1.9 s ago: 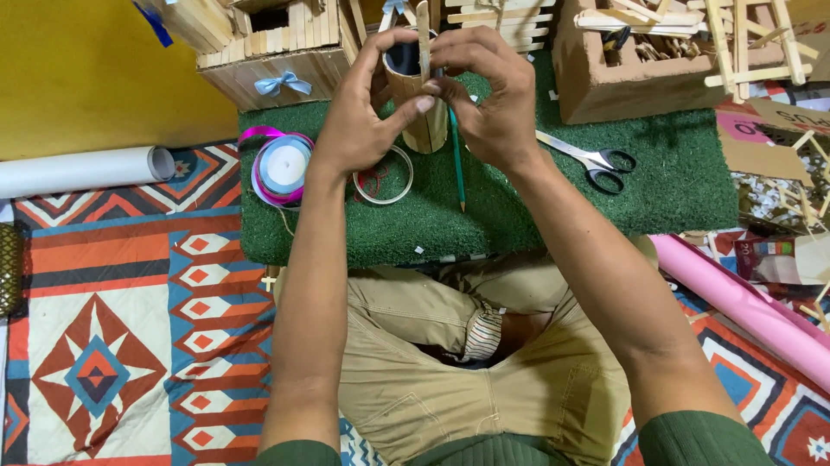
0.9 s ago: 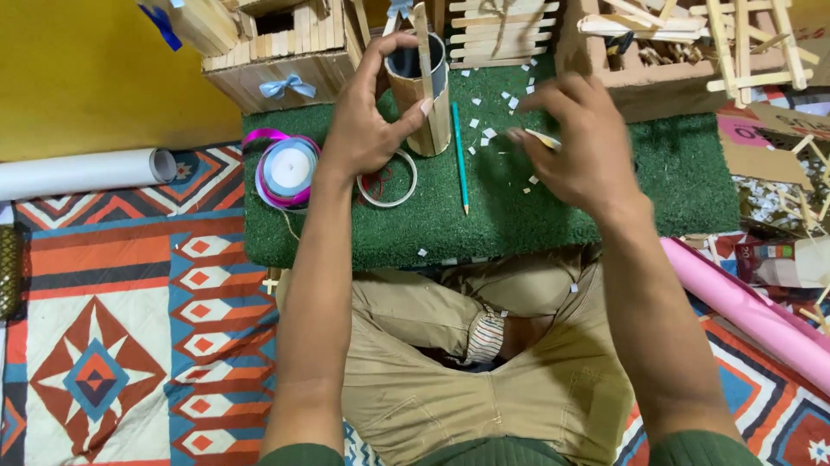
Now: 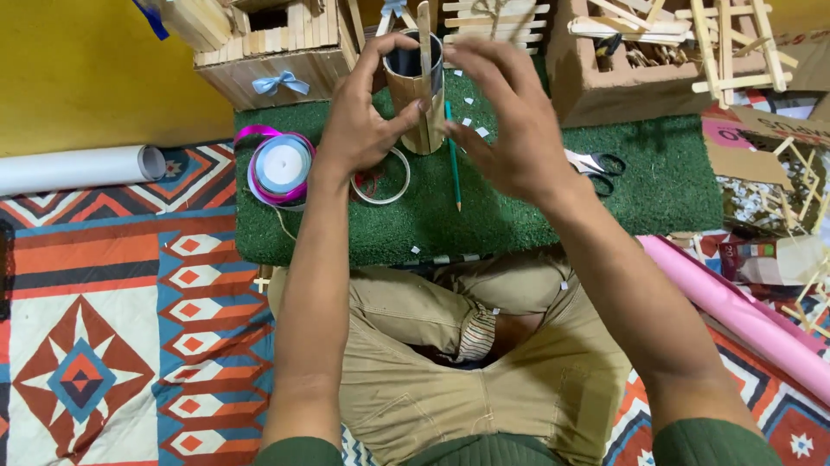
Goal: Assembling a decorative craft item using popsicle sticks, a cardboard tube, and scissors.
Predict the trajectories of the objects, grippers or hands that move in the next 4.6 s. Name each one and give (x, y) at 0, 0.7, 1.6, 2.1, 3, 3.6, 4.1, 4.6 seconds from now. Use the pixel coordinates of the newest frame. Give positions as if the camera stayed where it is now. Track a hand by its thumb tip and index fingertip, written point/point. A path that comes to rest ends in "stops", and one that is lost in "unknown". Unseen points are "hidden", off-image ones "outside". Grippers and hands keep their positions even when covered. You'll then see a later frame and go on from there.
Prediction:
black-handled scissors: (586, 164) (586, 164) (586, 164) (578, 161) (568, 157) (494, 96) (457, 80) (454, 75)
wooden popsicle stick piece: (425, 43) (427, 48) (429, 45) (420, 45) (426, 47) (433, 58) (434, 53) (424, 47)
left hand: (431, 107)/(416, 49) (432, 122)/(416, 46) (443, 122)/(413, 22) (428, 103)/(404, 20) (442, 106)/(412, 24) (445, 113)/(418, 23) (443, 113)/(394, 1) (441, 110)/(392, 6)
right hand: (443, 126)/(446, 52) (443, 84)/(431, 70) (434, 95)/(434, 66) (484, 103)/(486, 72) (602, 184)/(614, 172) (537, 154)/(550, 86) (521, 123)/(525, 60) (516, 113)/(526, 63)

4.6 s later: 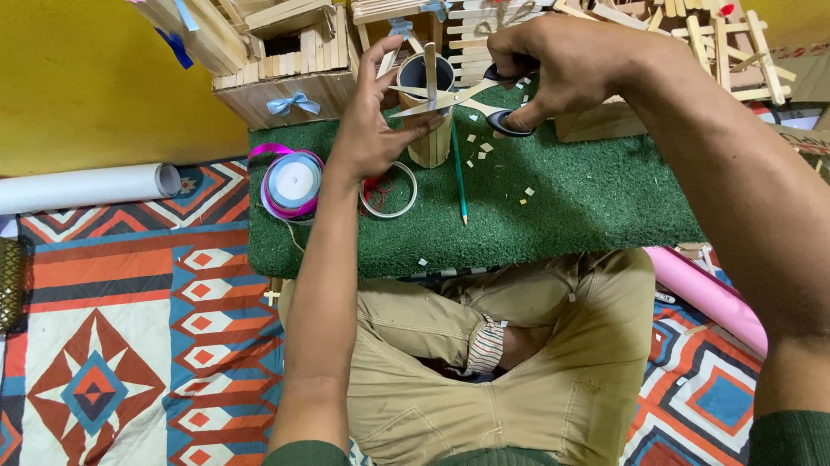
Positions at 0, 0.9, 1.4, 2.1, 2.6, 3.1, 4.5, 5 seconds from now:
cardboard tube covered with popsicle sticks: (427, 111) (425, 111) (427, 115) (339, 78) (436, 135) (485, 138) (566, 136) (472, 109)
black-handled scissors: (459, 98) (465, 93) (498, 57) (558, 170) (579, 164) stops
wooden popsicle stick piece: (431, 73) (403, 75) (403, 75) (403, 75) (403, 75) (403, 75) (403, 75) (440, 201)
left hand: (447, 130)/(401, 36) (443, 124)/(398, 42) (445, 139)/(408, 54) (299, 83)/(237, 22) (369, 134)/(404, 107) (387, 175)/(452, 147) (413, 193)/(421, 167) (429, 209)/(430, 203)
right hand: (519, 133)/(527, 86) (517, 112)/(533, 86) (530, 109)/(542, 73) (595, 199)/(599, 182) (461, 185)/(509, 91) (467, 142)/(517, 56) (515, 212)/(529, 157) (448, 164)/(463, 108)

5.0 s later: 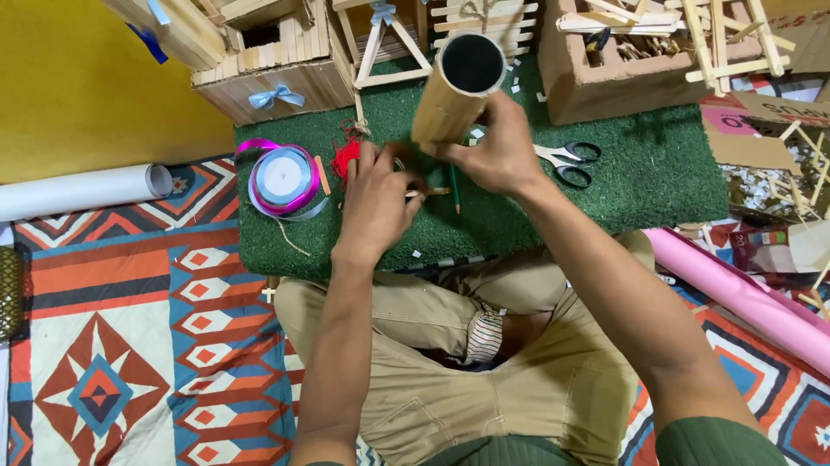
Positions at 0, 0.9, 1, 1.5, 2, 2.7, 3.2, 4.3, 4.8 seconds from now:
cardboard tube covered with popsicle sticks: (458, 93) (410, 108) stops
wooden popsicle stick piece: (431, 192) (382, 179) (376, 175) (366, 167) (374, 145) (390, 134) (396, 109) (407, 103) (406, 100)
left hand: (420, 200)/(421, 194) (385, 190)/(382, 177) (380, 186)/(375, 174) (371, 179)/(363, 167) (381, 157)/(347, 101) (400, 153)/(339, 87) (408, 125)/(351, 65) (398, 133)/(397, 67) (390, 133)/(397, 63)
right hand: (436, 153)/(448, 92) (393, 166)/(429, 91) (403, 176)/(429, 87) (411, 161)/(437, 65) (408, 162)/(412, 140) (400, 153)/(407, 138) (414, 137)/(414, 122) (415, 108)/(413, 104) (411, 101)/(412, 97)

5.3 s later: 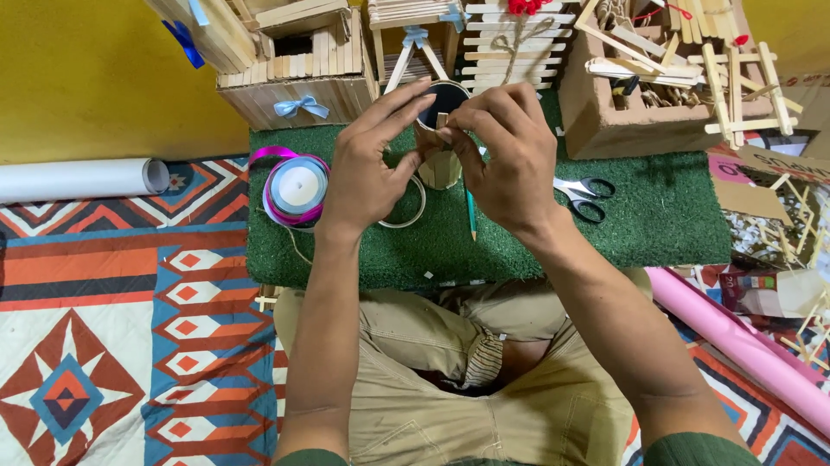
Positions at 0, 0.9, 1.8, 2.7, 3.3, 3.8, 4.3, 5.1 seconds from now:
black-handled scissors: (569, 190) (569, 190) (569, 190) (624, 148) (509, 155) (495, 137) stops
wooden popsicle stick piece: (441, 124) (446, 128) (439, 127) (450, 121) (450, 121) (455, 121) (455, 124) (458, 112)
left hand: (429, 152)/(437, 96) (443, 154)/(409, 48) (445, 160)/(430, 72) (458, 145)/(443, 77) (458, 146)/(442, 76) (462, 148)/(438, 70) (468, 147)/(423, 57) (468, 138)/(422, 58)
right hand: (447, 125)/(449, 123) (448, 139)/(474, 85) (496, 122)/(512, 103) (634, 197)/(622, 176) (553, 207)/(557, 167) (551, 185)/(555, 129) (540, 179)/(551, 129) (534, 178)/(558, 147)

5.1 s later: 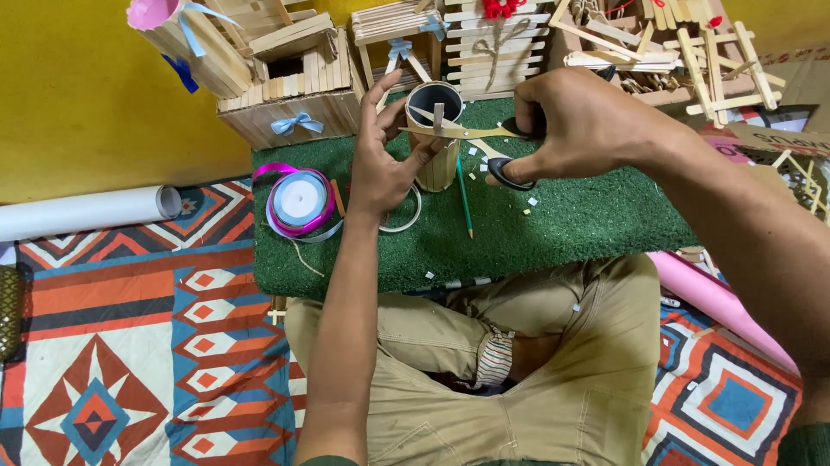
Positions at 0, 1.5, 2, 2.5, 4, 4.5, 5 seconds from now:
black-handled scissors: (472, 135) (472, 136) (480, 129) (489, 116) (539, 188) (608, 181) (607, 190)
wooden popsicle stick piece: (438, 119) (435, 115) (438, 98) (446, 82) (468, 184) (433, 170) (439, 147)
left hand: (450, 143)/(399, 71) (447, 143)/(395, 76) (447, 142)/(397, 80) (443, 144)/(402, 86) (474, 188)/(456, 187) (431, 165)/(416, 161) (444, 153)/(448, 149)
right hand: (517, 175)/(537, 143) (522, 170)/(537, 147) (520, 157)/(534, 147) (533, 153)/(547, 127) (548, 224)/(580, 196) (618, 189)/(629, 176) (555, 187)/(555, 169)

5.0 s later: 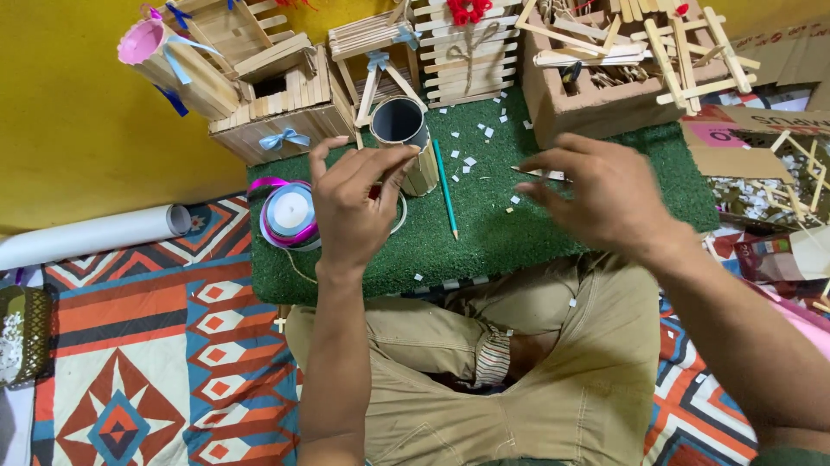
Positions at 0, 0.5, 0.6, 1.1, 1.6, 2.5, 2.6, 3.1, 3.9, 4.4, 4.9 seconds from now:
left hand: (415, 158)/(419, 154) (408, 164)/(413, 152) (408, 163)/(411, 150) (404, 165)/(387, 130) (402, 171)/(404, 138) (402, 164)/(401, 135) (402, 165)/(401, 135) (403, 165)/(404, 134) (411, 164)/(402, 137) (408, 158)/(375, 102) (415, 162)/(359, 106)
right hand: (532, 184)/(532, 165) (427, 151)/(423, 147) (424, 151)/(419, 146) (416, 145)/(421, 143) (418, 145)/(423, 143) (417, 142)/(417, 140) (415, 142)/(417, 139) (414, 140)/(420, 136) (419, 135)/(415, 130) (412, 137)/(416, 130) (421, 144)/(403, 135)

